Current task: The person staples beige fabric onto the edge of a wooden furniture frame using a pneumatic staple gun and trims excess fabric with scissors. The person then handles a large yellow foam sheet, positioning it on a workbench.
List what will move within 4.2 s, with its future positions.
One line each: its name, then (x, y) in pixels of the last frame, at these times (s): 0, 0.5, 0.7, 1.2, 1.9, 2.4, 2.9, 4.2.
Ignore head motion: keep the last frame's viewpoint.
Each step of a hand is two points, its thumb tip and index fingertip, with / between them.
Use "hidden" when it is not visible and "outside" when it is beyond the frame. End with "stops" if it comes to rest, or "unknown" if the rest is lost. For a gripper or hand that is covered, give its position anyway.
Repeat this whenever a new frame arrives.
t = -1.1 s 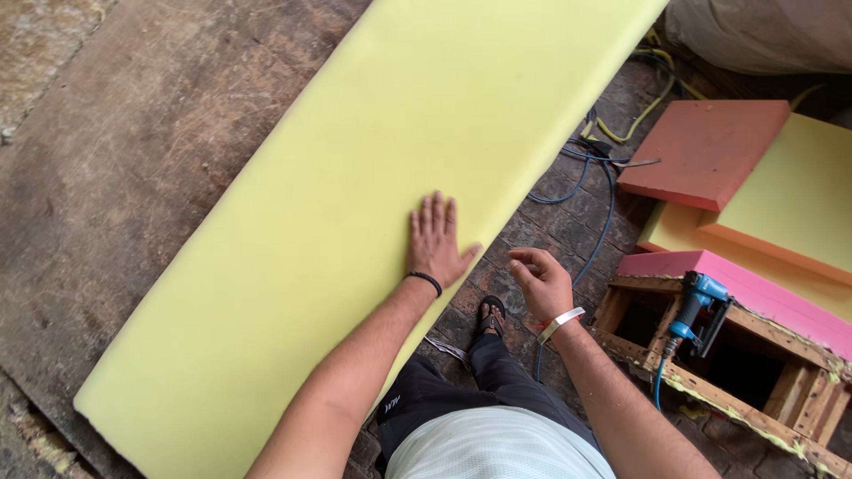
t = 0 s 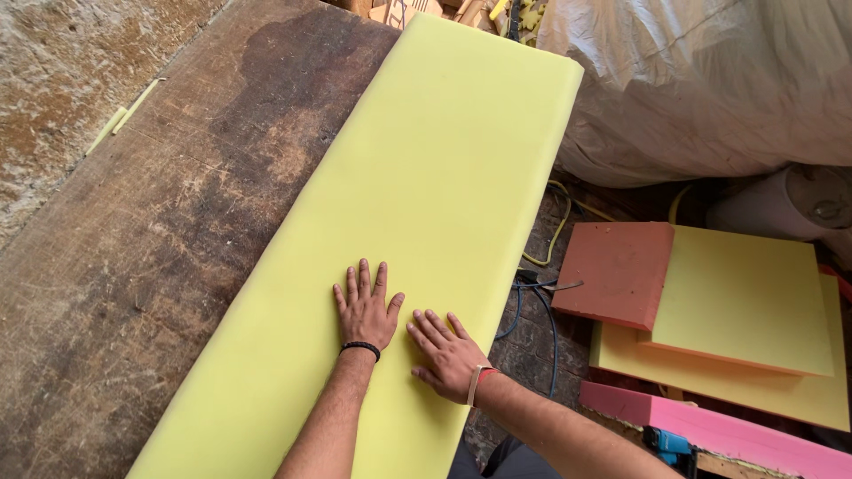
left hand: (401, 295)/(379, 263) (408, 243)/(373, 219) (432, 193)/(396, 175) (424, 165)/(394, 149) (425, 170)/(395, 153) (422, 173)/(392, 161) (392, 369)/(347, 391) (404, 368)/(364, 424)
right hand: (412, 369)/(408, 324) (478, 197)/(478, 161) (469, 157)/(468, 121) (441, 125)/(425, 103) (429, 67)/(441, 38) (501, 115)/(509, 85) (461, 258)/(444, 214) (433, 259)/(408, 248)

